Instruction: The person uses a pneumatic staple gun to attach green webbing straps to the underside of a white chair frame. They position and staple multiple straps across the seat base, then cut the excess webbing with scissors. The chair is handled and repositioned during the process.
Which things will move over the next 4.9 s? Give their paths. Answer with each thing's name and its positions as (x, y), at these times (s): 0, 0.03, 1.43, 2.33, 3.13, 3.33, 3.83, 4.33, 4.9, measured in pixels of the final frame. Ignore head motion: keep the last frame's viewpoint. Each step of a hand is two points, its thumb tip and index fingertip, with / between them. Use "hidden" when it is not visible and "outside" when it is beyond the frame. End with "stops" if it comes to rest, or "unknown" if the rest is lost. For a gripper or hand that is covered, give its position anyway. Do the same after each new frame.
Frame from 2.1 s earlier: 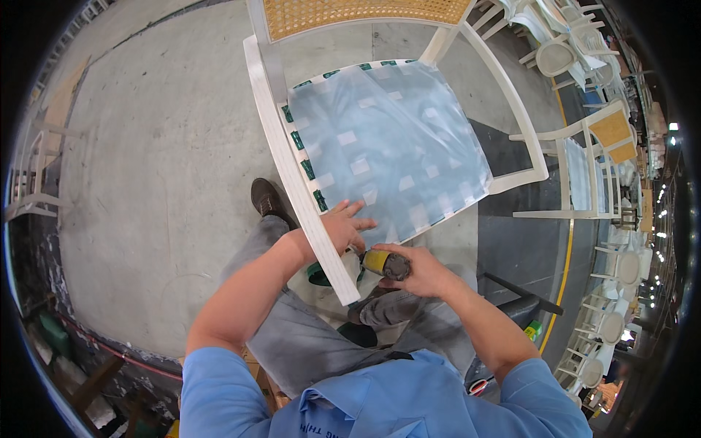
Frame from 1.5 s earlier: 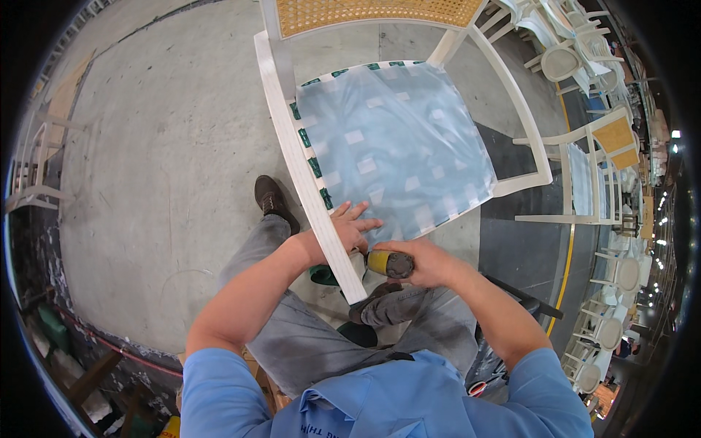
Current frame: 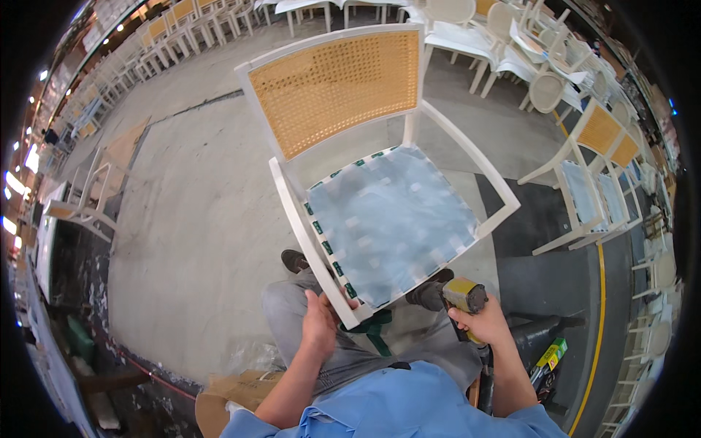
white cane-back armchair with blue seat lining: (383, 208) (387, 206) (377, 216) (371, 211) (364, 212) (369, 216) (371, 219) stops
yellow pneumatic staple gun: (463, 300) (464, 298) (340, 181) (305, 189) (317, 184) (316, 193) (319, 205) (317, 211) (317, 213)
left hand: (310, 284)/(340, 287) (309, 281)/(339, 283) (311, 203)/(312, 202) (306, 206)/(309, 207) (324, 216)/(314, 212) (322, 225)/(317, 217) (321, 231)/(317, 216) (321, 232)/(320, 221) (320, 237)/(320, 223)
right hand: (448, 312)/(454, 284) (450, 311)/(456, 282) (342, 199)/(335, 182) (310, 203)/(302, 187) (321, 199)/(320, 187) (321, 209)/(319, 197) (326, 219)/(318, 208) (326, 224)/(315, 214) (327, 225)/(314, 215)

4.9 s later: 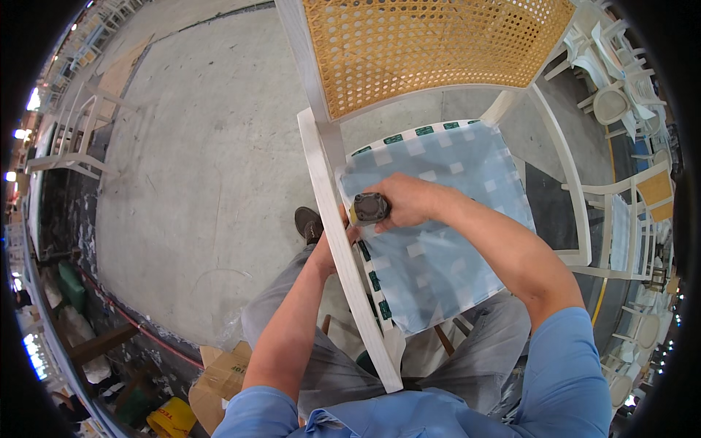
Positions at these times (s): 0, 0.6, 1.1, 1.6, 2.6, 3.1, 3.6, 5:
white cane-back armchair with blue seat lining: (433, 228) (437, 172) (429, 192) (433, 202) (436, 189) (436, 192) (436, 195) (438, 209)
yellow pneumatic staple gun: (369, 209) (402, 211) (444, 240) (443, 261) (393, 247) (385, 255) (409, 251) (407, 296)
left hand: (360, 230)/(363, 208) (373, 260)/(357, 256) (357, 254)/(359, 263) (388, 292)/(382, 299) (372, 255)/(373, 253) (372, 259)/(373, 262) (388, 296)/(378, 301) (387, 301)/(375, 297)
right hand: (380, 232)/(364, 210) (405, 238)/(394, 205) (440, 267)/(433, 231) (441, 287)/(432, 249) (403, 270)/(383, 245) (397, 274)/(376, 252) (415, 275)/(399, 246) (416, 315)/(399, 293)

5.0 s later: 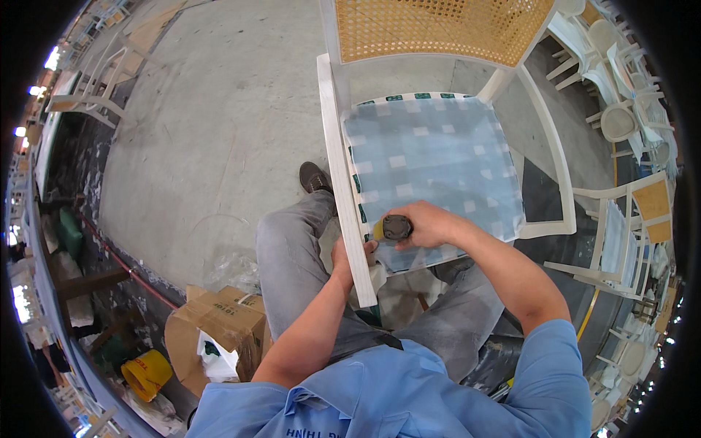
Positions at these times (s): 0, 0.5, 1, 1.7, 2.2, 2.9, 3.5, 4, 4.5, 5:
white cane-back armchair with blue seat lining: (429, 164) (431, 165) (431, 165) (428, 165) (428, 165) (430, 167) (439, 175) (437, 174) (469, 168) (441, 181)
yellow pneumatic staple gun: (392, 229) (388, 236) (387, 239) (384, 236) (381, 237) (502, 222) (513, 289) (519, 273) (526, 162) (496, 118)
left hand: (374, 245)/(363, 241) (371, 243)/(365, 241) (371, 243)/(367, 240) (368, 241)/(364, 240) (367, 239)/(364, 238) (380, 235)/(374, 222) (383, 265)/(380, 228) (380, 282)/(379, 250) (462, 157)/(469, 136) (463, 126)/(463, 111)
right hand: (399, 249)/(386, 226) (397, 255)/(379, 231) (396, 257)/(378, 233) (395, 256)/(379, 234) (393, 254)/(374, 232) (492, 243)/(496, 207) (499, 305)/(511, 275) (509, 287)/(511, 267) (513, 156)/(513, 162) (479, 108)/(483, 115)

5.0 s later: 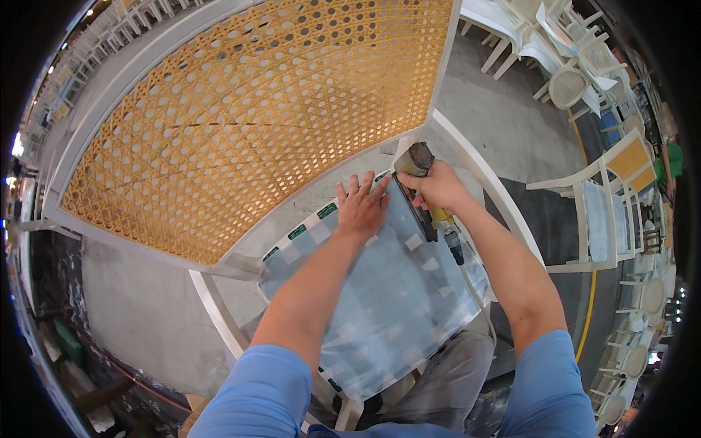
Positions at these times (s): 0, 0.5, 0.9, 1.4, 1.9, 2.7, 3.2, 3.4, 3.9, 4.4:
white cane-back armchair with blue seat lining: (378, 268) (377, 267) (367, 283) (335, 299) (367, 236) (373, 253) (342, 290) (371, 301) (373, 263) (365, 266)
yellow pneumatic staple gun: (422, 181) (415, 178) (412, 182) (336, 262) (285, 268) (283, 268) (463, 330) (522, 336) (480, 281) (416, 197)
left hand: (388, 196)/(386, 175) (393, 197)/(390, 175) (396, 223)/(391, 202) (281, 293)/(258, 277) (302, 250)/(291, 236) (302, 250)/(296, 236) (251, 255)/(243, 241) (210, 316)/(204, 304) (355, 203)/(330, 181) (362, 193)/(352, 189)
right hand: (397, 177)/(405, 181) (395, 174)/(405, 177) (395, 175)/(404, 177) (322, 253)/(331, 246) (277, 260)/(288, 254) (271, 270)/(289, 248) (447, 297)/(462, 268) (502, 309)/(511, 292) (454, 288)/(460, 265) (395, 200)/(401, 199)

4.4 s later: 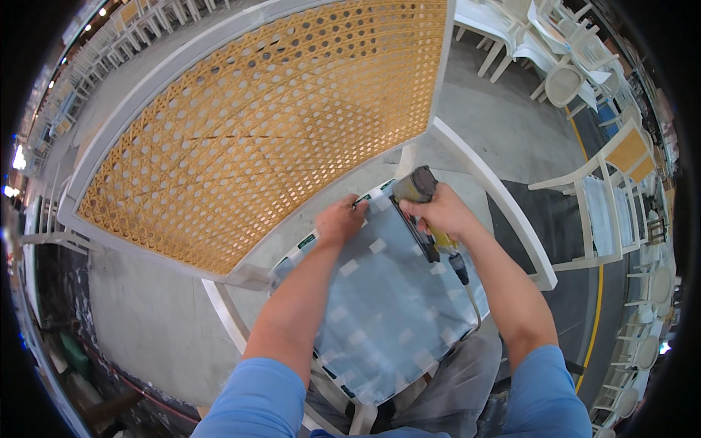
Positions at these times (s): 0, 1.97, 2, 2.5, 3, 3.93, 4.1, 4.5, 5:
white cane-back armchair with blue seat lining: (372, 274) (401, 311) (401, 311) (401, 311) (382, 283) (388, 264) (389, 257) (391, 256) hidden
yellow pneumatic staple gun: (419, 203) outside (563, 431) (514, 408) (527, 414) stops
left hand: (367, 202)/(356, 198) (356, 361)/(369, 323) (356, 374)/(369, 336) (321, 394)/(322, 373) (265, 326)/(244, 311) (234, 295)/(202, 284) (241, 302)/(210, 298) (236, 292)/(240, 326) (461, 27)/(457, 49)
right hand: (399, 207)/(405, 206) (584, 419)/(576, 411) (574, 416)/(566, 410) (517, 392)/(511, 391) (532, 378)/(544, 365) (490, 267)/(498, 263) (486, 276)/(492, 270) (498, 274)/(501, 262) unknown

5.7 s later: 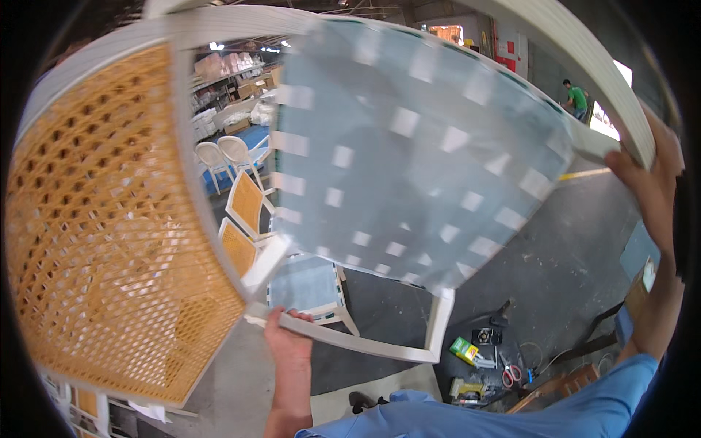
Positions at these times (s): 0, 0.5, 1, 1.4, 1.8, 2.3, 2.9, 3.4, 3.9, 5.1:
white cane-back armchair with blue seat lining: (378, 175) (400, 192) (387, 173) (368, 177) (360, 190) (356, 199) (355, 201) hidden hidden hidden
left hand: (275, 309)/(282, 310) (358, 265)/(359, 270) (369, 237)/(372, 242) (361, 218)/(363, 222) (356, 218)/(356, 222) (349, 215)/(347, 226) (471, 232)/(472, 237) (444, 296)/(443, 302) (404, 341)/(407, 351) outside
right hand: (620, 156)/(633, 108) (541, 181)/(545, 148) (444, 124)/(443, 117) (406, 139)/(405, 133) (388, 164)/(388, 160) (372, 177)/(369, 177) (377, 194)/(365, 194) (371, 229)/(361, 232) (277, 329)/(258, 334) unknown

